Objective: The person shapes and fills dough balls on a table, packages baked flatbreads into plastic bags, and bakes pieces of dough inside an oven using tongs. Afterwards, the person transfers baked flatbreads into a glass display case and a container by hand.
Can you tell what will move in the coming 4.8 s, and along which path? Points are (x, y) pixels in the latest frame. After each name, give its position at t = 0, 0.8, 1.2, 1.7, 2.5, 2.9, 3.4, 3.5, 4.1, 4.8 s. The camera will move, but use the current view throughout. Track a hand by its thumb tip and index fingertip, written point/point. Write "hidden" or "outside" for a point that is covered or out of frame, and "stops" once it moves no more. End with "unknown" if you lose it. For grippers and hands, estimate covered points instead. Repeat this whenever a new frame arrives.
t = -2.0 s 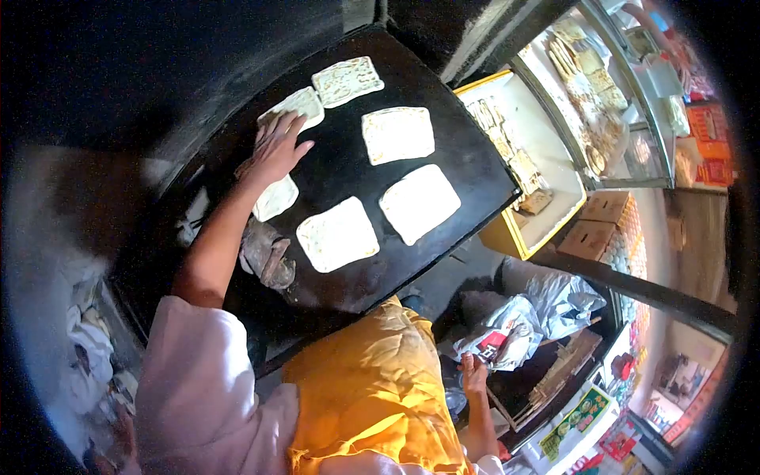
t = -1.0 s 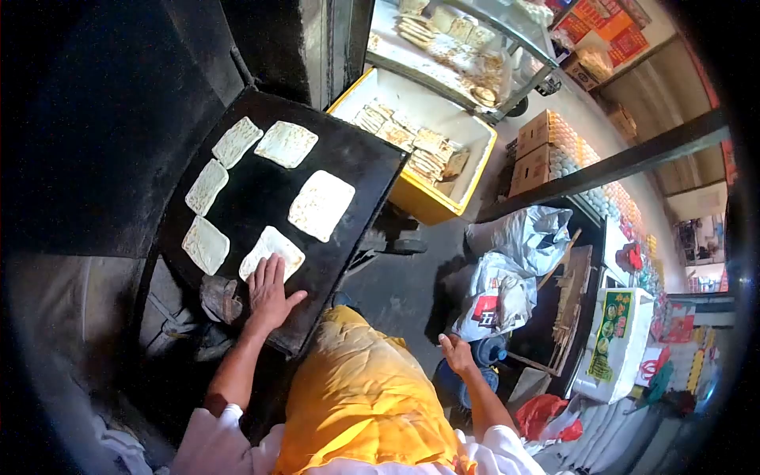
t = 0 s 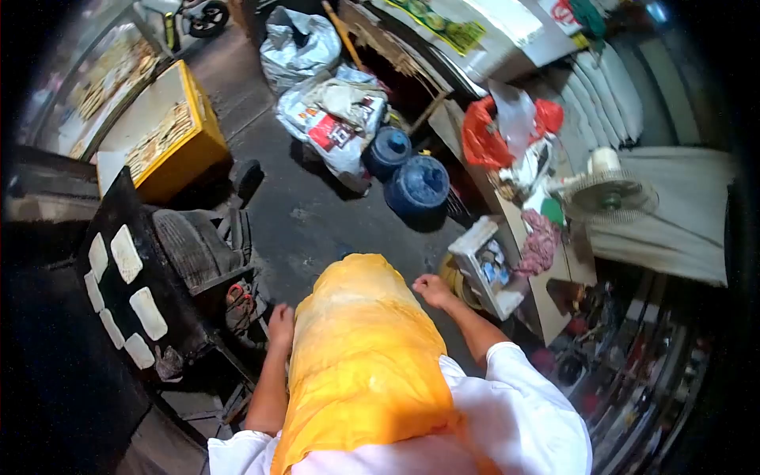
bamboo tongs: hidden hidden (342, 434) (342, 434) (347, 455) (420, 309) (410, 256) (399, 258) (241, 336) (242, 342)
dirty gray rag: (169, 362) (169, 362) (169, 362) (169, 362) (169, 362) (169, 362) (169, 362) (169, 362) (169, 362) (179, 378)
left hand: (291, 310)/(287, 307) (347, 378)/(347, 379) (395, 403)/(389, 400) (385, 462)/(376, 463) (381, 474)/outside (460, 373)/(453, 365) (352, 381)/(346, 374) (331, 396)/(329, 389) (184, 386)/(175, 383) (171, 380)/(171, 381)
right hand: (415, 285)/(419, 285) (476, 241)/(475, 242) (448, 285)/(454, 285) (433, 333)/(439, 332) (457, 363)/(456, 354) (439, 347)/(415, 352) (422, 270)/(421, 287) (408, 278)/(410, 290) (251, 378)/(250, 353) (241, 384)/(248, 376)

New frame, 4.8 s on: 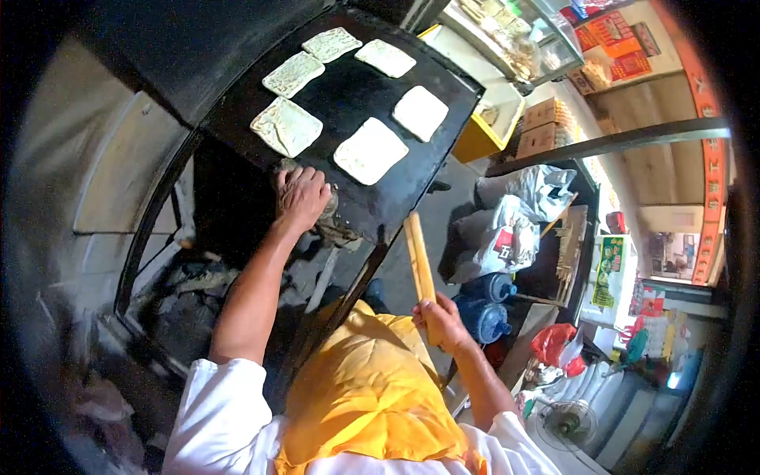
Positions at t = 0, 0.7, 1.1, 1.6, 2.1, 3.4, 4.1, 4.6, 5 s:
square flatbread: (370, 151) (351, 217) (422, 148) (398, 142) stops
square flatbread: (385, 57) (385, 57) (385, 57) (385, 57) (385, 57) (385, 57) (385, 57) (330, 133) (386, 64)
bamboo tongs: (422, 273) (400, 258) (458, 187) (434, 158) (428, 216) (441, 109) (359, 208) (391, 145) (423, 78)
black griddle plate: (344, 119) (285, 214) (251, 251) (258, 261) stops
dirty gray rag: (304, 190) (237, 298) (208, 345) hidden hidden hidden hidden hidden hidden
left hand: (326, 187)/(318, 185) (249, 302)/(247, 300) (231, 352)/(226, 352) (373, 365)/(370, 362) (350, 336)/(346, 336) (388, 323)/(382, 320) (359, 334)/(357, 330) (364, 359)/(366, 355) (375, 336)/(374, 334)
right hand: (425, 301)/(419, 301) (417, 285)/(414, 285) (469, 190)/(465, 204) (430, 144)/(430, 156) (470, 207)/(455, 211) (467, 121)/(431, 100) (390, 208)/(388, 215) (422, 155)/(418, 157) (438, 89)/(441, 84)

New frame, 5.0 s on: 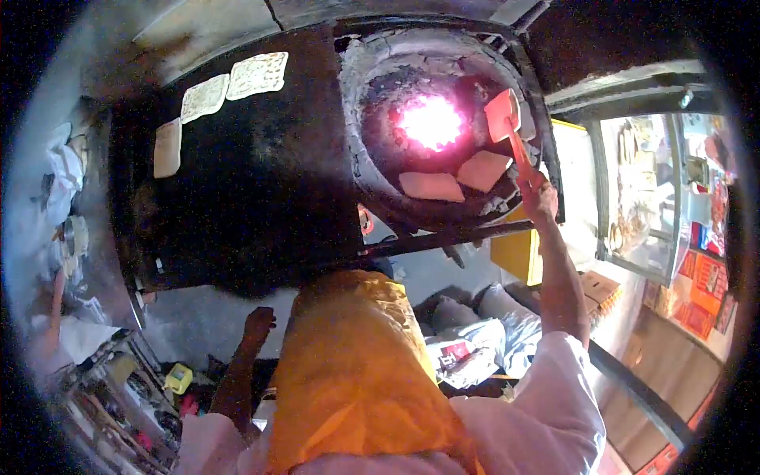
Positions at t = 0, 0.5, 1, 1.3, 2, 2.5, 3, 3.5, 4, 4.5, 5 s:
square flatbread: (258, 75) (258, 75) (258, 75) (290, 71) (471, 88) (464, 76) stops
square flatbread: (167, 147) (167, 147) (167, 147) (167, 147) (167, 147) (167, 147) (167, 147) (351, 120) (405, 84) (397, 74) (397, 74)
bamboo tongs: (521, 158) (536, 167) (262, 134) (300, 107) (502, 89) (421, 77) (189, 172) (406, 154) (450, 71) (435, 34) (233, 168)
left hand: (268, 313)/(271, 311) (267, 311)/(270, 311) (245, 316)/(254, 317) (248, 325)/(253, 323) (275, 338)/(280, 334) (270, 325)/(273, 322) (251, 332)/(256, 330) (262, 317)/(267, 315) (278, 339)/(284, 338) (289, 346)/(292, 341) (254, 322)/(261, 321)
right hand: (521, 179)/(529, 178) (528, 181)/(540, 180) (256, 137)/(269, 150) (309, 124)/(315, 129) (515, 90)/(514, 84) (452, 106)/(451, 102) (190, 188)/(201, 191) (450, 184)/(441, 160) (481, 74)/(466, 53) (463, 45)/(460, 23) (239, 177)/(247, 189)

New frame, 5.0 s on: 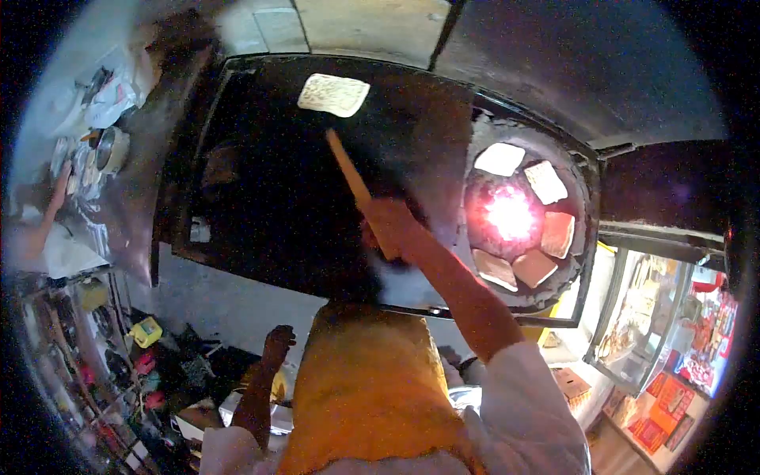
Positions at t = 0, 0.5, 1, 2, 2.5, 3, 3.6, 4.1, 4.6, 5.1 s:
square flatbread: (334, 95) (381, 150) (470, 226) (457, 216) (457, 216) hidden hidden hidden hidden hidden
bamboo tongs: (359, 190) (383, 212) (471, 275) (442, 439) (442, 415) (456, 393) (469, 389) (400, 431) (448, 444) (528, 431)
black griddle plate: (332, 184) (332, 184) (332, 184) (332, 184) (367, 176) (484, 213) (506, 215) (502, 203) stops
dirty gray rag: (220, 166) (220, 166) (220, 166) hidden hidden (400, 204) (451, 217) stops
left hand: (282, 328)/(289, 329) (267, 326)/(275, 329) (305, 323)/(307, 319) (287, 175)/(281, 170) (287, 159)/(275, 154) (425, 186)/(397, 178) (461, 205)/(452, 198) (397, 370)/(407, 355) (411, 357)/(407, 352) (479, 387)/(479, 376)
right hand: (364, 203)/(363, 217) (383, 224)/(379, 231) (481, 269)/(470, 269) (429, 441)/(427, 453) (433, 423)/(431, 426) (447, 406)/(445, 406) (455, 399)/(452, 399) (388, 435)/(384, 434) (433, 450)/(430, 448) (514, 437)/(514, 434)

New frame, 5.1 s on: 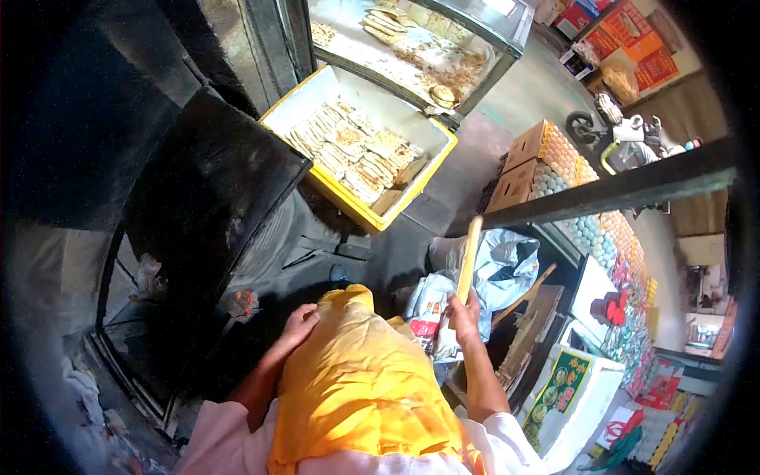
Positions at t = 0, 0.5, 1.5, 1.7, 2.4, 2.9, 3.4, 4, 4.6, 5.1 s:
bamboo tongs: (468, 266) (572, 74) (527, 2) outside (519, 0) (520, 2) (532, 11) (524, 6) stops
brown-spotted baked flatbread: (322, 33) (322, 33) (322, 33) (322, 33) (322, 33) (325, 26) (330, 12) (391, 11) stops
small stack of baked flatbreads: hidden hidden outside outside outside outside outside outside (402, 9) (410, 19)
left hand: (319, 315)/(316, 306) (362, 202)/(363, 201) (375, 30)/(355, 32) (383, 15)/(369, 20) (358, 37)/(347, 41) (331, 44)/(322, 21) (329, 22)/(325, 15) (385, 35)/(388, 29) (389, 15)/(372, 8) (400, 24)/(390, 13)
right hand: (452, 294)/(459, 287) (552, 86)/(550, 84) (520, 0)/(529, 5) outside/(523, 3) outside/(522, 6) outside/(525, 6) (529, 3)/(528, 13) (517, 2)/(528, 8) outside/(531, 8) (520, 6)/(520, 12)

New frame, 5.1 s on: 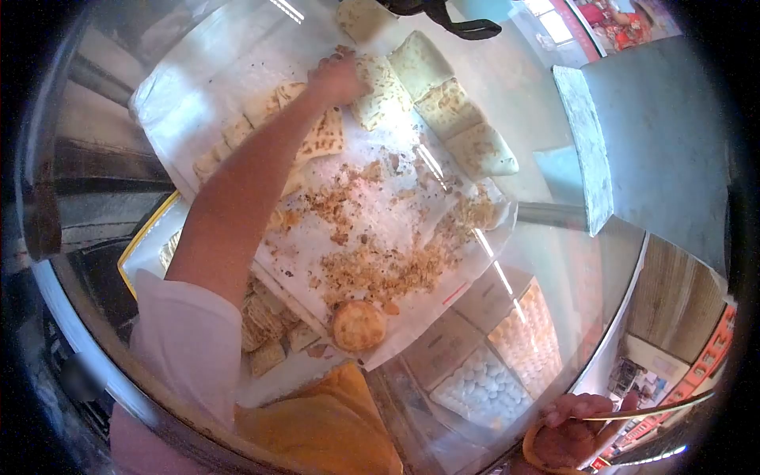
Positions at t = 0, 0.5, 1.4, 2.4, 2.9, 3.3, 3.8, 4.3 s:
bamboo tongs: (608, 437) (600, 440) (654, 430) (623, 453) (631, 468) (638, 466) (641, 462) (635, 410)
small stack of baked flatbreads: (376, 93) (302, 123) (282, 95) (301, 104) stops
left hand: (363, 85)/(353, 50) (285, 92)/(301, 89) (310, 158)/(328, 110) (208, 171)/(185, 141) (244, 255)/(191, 205) (258, 265)/(211, 215) (254, 247)/(224, 190) (248, 241)/(243, 177)
right hand: (587, 444)/(595, 393) (590, 457)/(627, 379) outside/(627, 382) outside/(634, 390) outside/(602, 439) outside/(572, 460) outside/(613, 429) (593, 459)/(615, 368)

